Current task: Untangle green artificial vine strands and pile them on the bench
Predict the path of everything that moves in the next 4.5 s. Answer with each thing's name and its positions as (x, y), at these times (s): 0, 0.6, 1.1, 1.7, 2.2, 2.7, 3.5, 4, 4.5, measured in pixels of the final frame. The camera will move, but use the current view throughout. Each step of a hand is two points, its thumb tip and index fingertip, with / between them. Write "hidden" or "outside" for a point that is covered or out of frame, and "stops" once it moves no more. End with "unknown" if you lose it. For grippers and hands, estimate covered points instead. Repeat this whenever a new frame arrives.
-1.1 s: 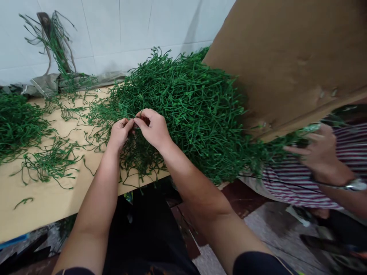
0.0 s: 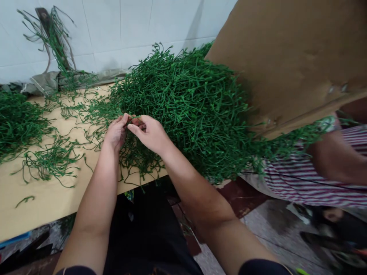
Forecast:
bunch of green artificial vine strands: (115, 116) (110, 116) (101, 116) (107, 117) (106, 113) (118, 114) (115, 108) (107, 113) (100, 116)
left hand: (129, 111)/(129, 118) (114, 111)/(116, 116) (100, 118)/(100, 120) (102, 113)/(107, 116) (113, 110)/(115, 117) (132, 121)/(128, 123) (118, 112)/(111, 122) (103, 113)/(102, 125) (99, 115)/(98, 125)
right hand: (128, 127)/(131, 126) (119, 138)/(126, 144) (130, 150)/(136, 159) (117, 141)/(121, 149) (133, 137)/(135, 143) (132, 118)/(131, 124) (122, 109)/(125, 112) (114, 112)/(115, 124) (124, 126)/(129, 137)

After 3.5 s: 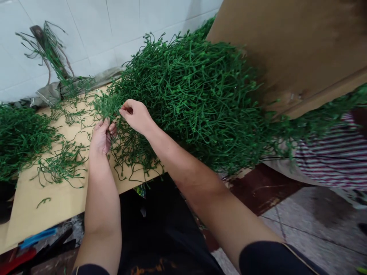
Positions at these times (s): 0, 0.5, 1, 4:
bunch of green artificial vine strands: (110, 111) (104, 116) (98, 120) (106, 129)
left hand: (113, 114)/(108, 125) (101, 117)/(101, 129) (97, 119)/(98, 129) (104, 125)/(101, 124)
right hand: (118, 110)/(121, 113) (110, 115)/(113, 125) (117, 127)/(124, 138) (122, 115)/(126, 128)

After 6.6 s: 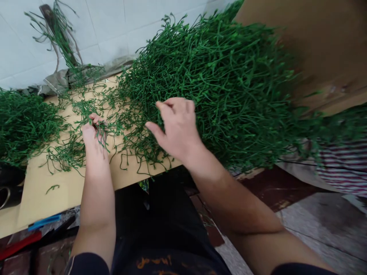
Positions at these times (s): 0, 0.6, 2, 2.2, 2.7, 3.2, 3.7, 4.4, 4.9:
bunch of green artificial vine strands: (95, 121) (93, 122) (86, 122) (96, 121) (103, 118) (102, 119) (93, 121) (96, 119) (97, 118)
left hand: (95, 114)/(92, 118) (95, 120)/(90, 121) (92, 121)/(88, 122) (93, 118)/(90, 121) (105, 112)/(102, 116) (117, 122)/(109, 120) (89, 115)/(86, 119) unknown
right hand: (141, 123)/(150, 114) (118, 173)/(121, 176) (133, 146)/(133, 152) (150, 126)/(149, 127) (119, 127)/(121, 133) (123, 136)/(129, 141) (138, 128)/(137, 133) (123, 161)/(129, 167) (108, 141)/(117, 147)

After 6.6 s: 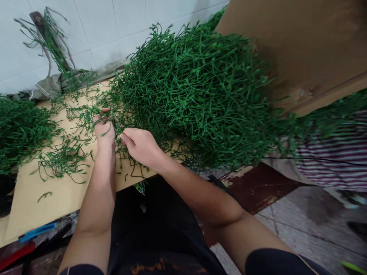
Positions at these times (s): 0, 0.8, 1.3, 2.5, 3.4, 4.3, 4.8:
bunch of green artificial vine strands: (104, 121) (112, 114) (114, 115) (108, 118) (104, 117) (111, 115) (103, 117)
right hand: (122, 136)/(126, 145) (124, 121)/(132, 122) (133, 121)/(139, 127) (122, 121)/(132, 126) (134, 116)/(136, 119) (137, 96)/(134, 112) unknown

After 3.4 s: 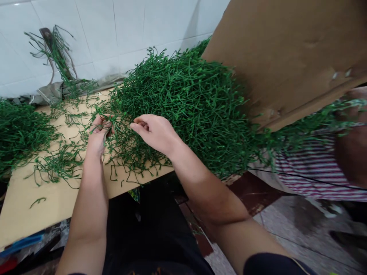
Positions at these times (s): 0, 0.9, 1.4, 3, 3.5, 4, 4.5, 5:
bunch of green artificial vine strands: (104, 124) (110, 122) (103, 124) (111, 127) (104, 123) (108, 120) (116, 122) (118, 126)
left hand: (111, 119)/(110, 117) (117, 124)/(121, 122) (106, 128)/(107, 127) (126, 130)/(119, 134) (109, 121)/(113, 120) (118, 119)/(115, 129) (123, 124)/(122, 122) (128, 125)/(123, 130)
right hand: (132, 124)/(135, 127) (136, 107)/(132, 120) unknown

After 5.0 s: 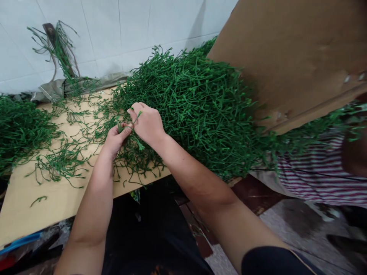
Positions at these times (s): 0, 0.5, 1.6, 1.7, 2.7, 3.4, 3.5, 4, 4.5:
bunch of green artificial vine strands: (122, 125) (122, 126) (106, 121) (104, 121) (115, 121) (119, 129) (122, 130) (113, 123) (108, 123)
right hand: (130, 110)/(131, 116) (131, 112)/(130, 121) (143, 120)/(143, 115) (137, 120)/(144, 102) (127, 111)/(128, 114) (124, 119)/(123, 119) (124, 119)/(123, 119) (127, 115)/(130, 118) (126, 116)/(130, 121)

